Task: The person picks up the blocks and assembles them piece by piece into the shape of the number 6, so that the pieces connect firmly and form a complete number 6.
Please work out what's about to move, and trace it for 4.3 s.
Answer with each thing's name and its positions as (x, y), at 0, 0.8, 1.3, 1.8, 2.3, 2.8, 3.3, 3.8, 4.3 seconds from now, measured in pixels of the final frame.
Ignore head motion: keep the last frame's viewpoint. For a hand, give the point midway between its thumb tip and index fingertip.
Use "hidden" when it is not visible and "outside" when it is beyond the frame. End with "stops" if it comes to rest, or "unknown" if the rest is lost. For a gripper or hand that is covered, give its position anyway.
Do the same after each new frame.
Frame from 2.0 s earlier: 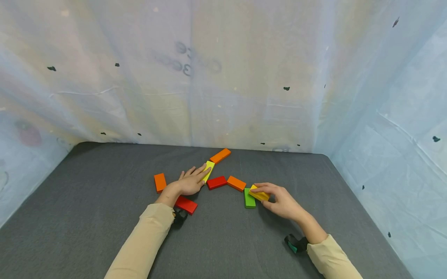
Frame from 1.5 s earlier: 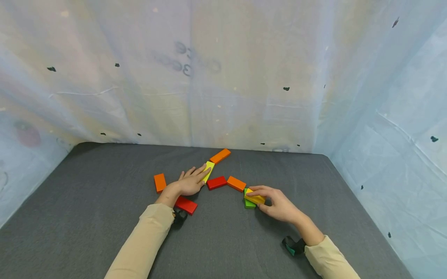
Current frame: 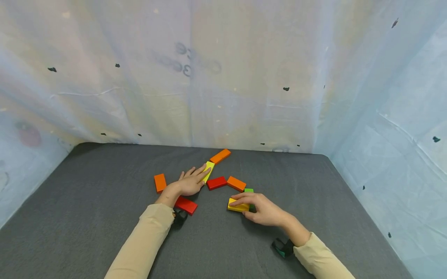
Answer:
right hand: (234, 210) (232, 214) (232, 212) (242, 202) (241, 209) (240, 210) (240, 206) (241, 203) (242, 203)

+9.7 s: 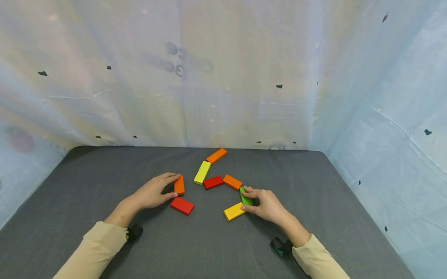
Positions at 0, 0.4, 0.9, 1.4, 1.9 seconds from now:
orange block: (179, 185) (186, 187) (191, 191) (197, 193) (199, 193)
left hand: (175, 186) (182, 188) (188, 192) (193, 194) (195, 194)

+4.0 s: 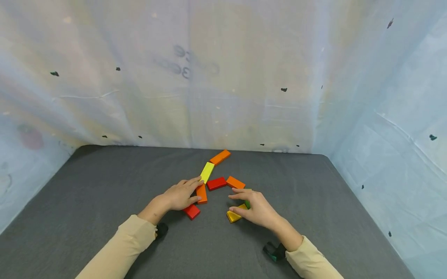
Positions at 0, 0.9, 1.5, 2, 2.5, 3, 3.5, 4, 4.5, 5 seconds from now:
red block: (191, 211) (191, 211) (190, 211) (194, 212) (200, 214) (205, 215) (206, 214) stops
right hand: (227, 205) (195, 215) (190, 220) (195, 222) (204, 224) (209, 223) (209, 222) (209, 220) (210, 220) (222, 217)

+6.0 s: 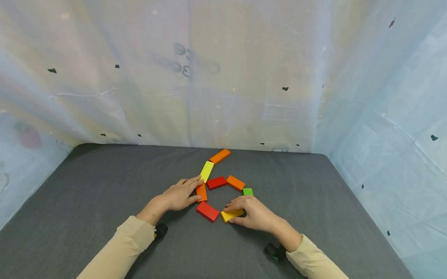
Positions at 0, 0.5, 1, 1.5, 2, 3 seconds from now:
right hand: (224, 217) (222, 217) (232, 206) (244, 200) (246, 199) (240, 201)

